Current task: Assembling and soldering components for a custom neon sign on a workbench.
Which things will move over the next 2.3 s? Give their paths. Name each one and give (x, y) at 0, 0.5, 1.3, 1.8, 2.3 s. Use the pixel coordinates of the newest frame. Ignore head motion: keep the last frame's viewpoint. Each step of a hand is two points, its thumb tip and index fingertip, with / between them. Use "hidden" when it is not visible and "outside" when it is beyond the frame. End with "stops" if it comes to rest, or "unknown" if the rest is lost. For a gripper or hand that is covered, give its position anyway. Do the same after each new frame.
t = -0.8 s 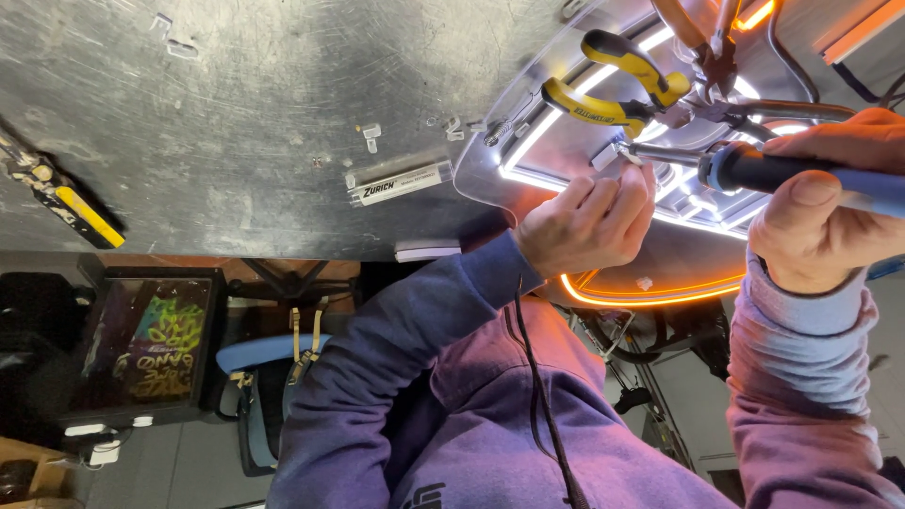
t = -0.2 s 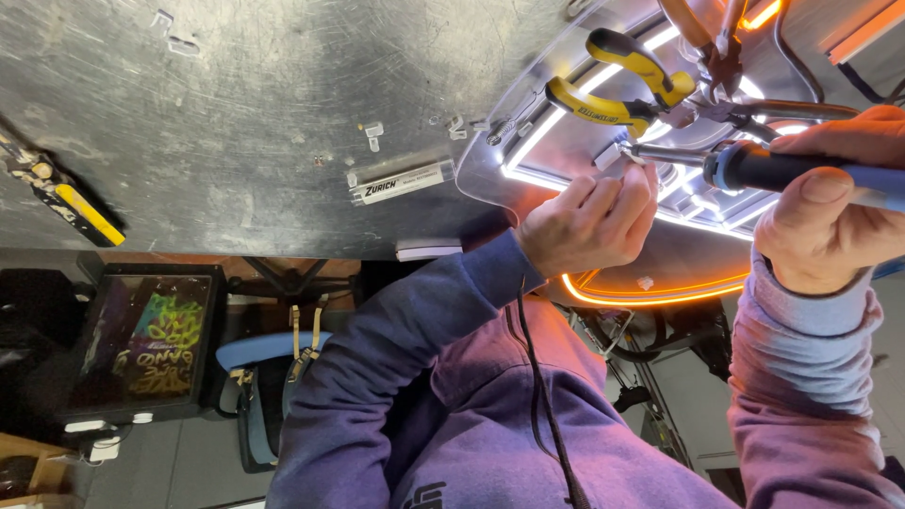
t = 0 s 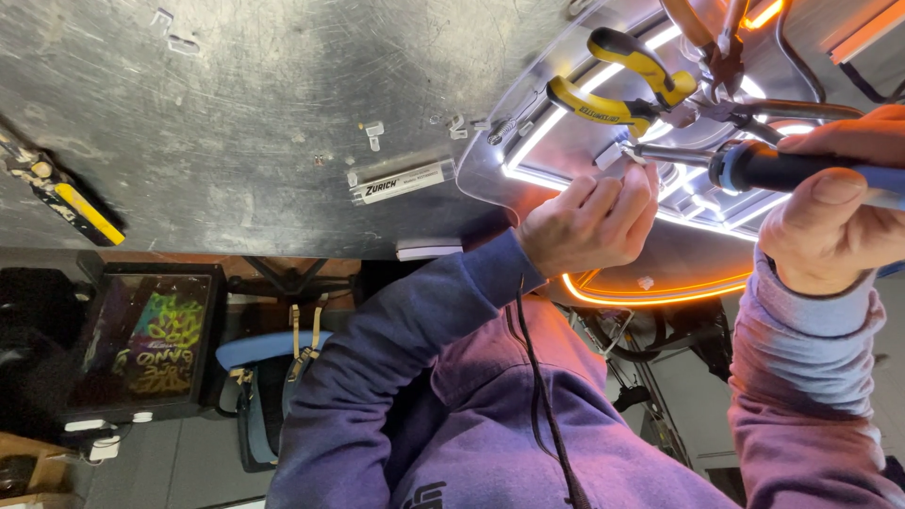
blue and black soldering iron: (768, 170) (780, 171) (775, 169) (794, 169) (782, 167)
right hand: (838, 168)/(793, 150) (869, 176)/(811, 153) (855, 165)/(803, 148) outside/(837, 153) (885, 176)/(817, 148)

